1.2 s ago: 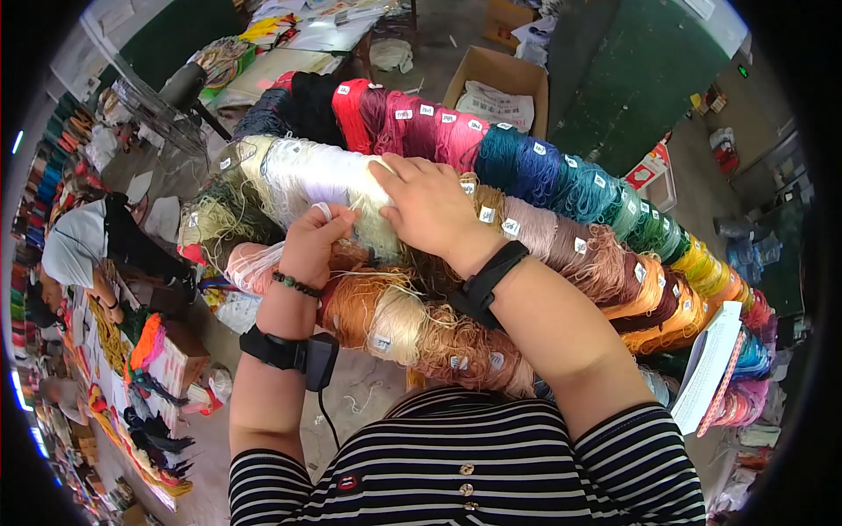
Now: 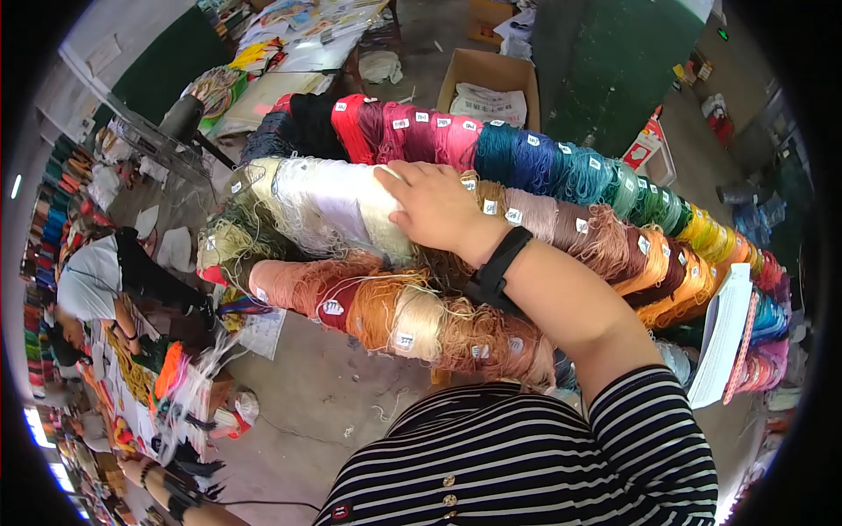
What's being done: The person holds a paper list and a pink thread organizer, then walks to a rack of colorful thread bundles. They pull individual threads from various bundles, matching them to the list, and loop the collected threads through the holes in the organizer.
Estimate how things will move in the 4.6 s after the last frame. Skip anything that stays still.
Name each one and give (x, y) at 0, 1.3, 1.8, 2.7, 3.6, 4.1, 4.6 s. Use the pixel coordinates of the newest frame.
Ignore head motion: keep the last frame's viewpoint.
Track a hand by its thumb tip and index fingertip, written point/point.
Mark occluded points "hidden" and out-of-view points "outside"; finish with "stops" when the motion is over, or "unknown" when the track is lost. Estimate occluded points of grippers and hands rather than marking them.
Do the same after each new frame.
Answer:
bunch of white threads: (188, 388) (763, 417) hidden (772, 407) (775, 357) (754, 306) (760, 308)
left hand: (128, 438)/(126, 435) (609, 433)/(604, 435) (686, 435)/(691, 425) (762, 325)/(758, 323) (761, 309)/(757, 295) (752, 304)/(753, 293) (768, 307)/(764, 294)

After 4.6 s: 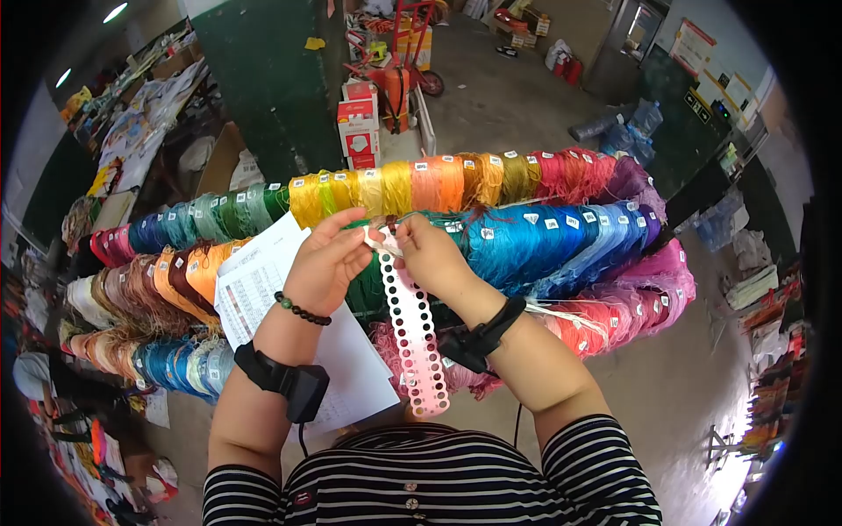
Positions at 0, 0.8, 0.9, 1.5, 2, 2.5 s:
bunch of white threads: (383, 243) (369, 258) (354, 262) (325, 232) (350, 231) (321, 284)
pink thread organizer: (414, 325) (427, 327) (424, 335) (458, 323) (462, 329) (449, 334)
white paper list: (305, 329) (305, 329) (305, 329) (305, 329) (297, 340) (260, 377)
left hand: (361, 237)/(363, 219) (317, 248)/(320, 227) (281, 243)/(293, 235) (173, 250)/(180, 242) (230, 338)/(216, 321) (199, 367)/(202, 354)
right hand: (403, 236)/(404, 234) (436, 253)/(440, 265) (447, 255)/(450, 265) (477, 247)/(477, 249) (460, 315)/(462, 308) (442, 345)/(443, 348)

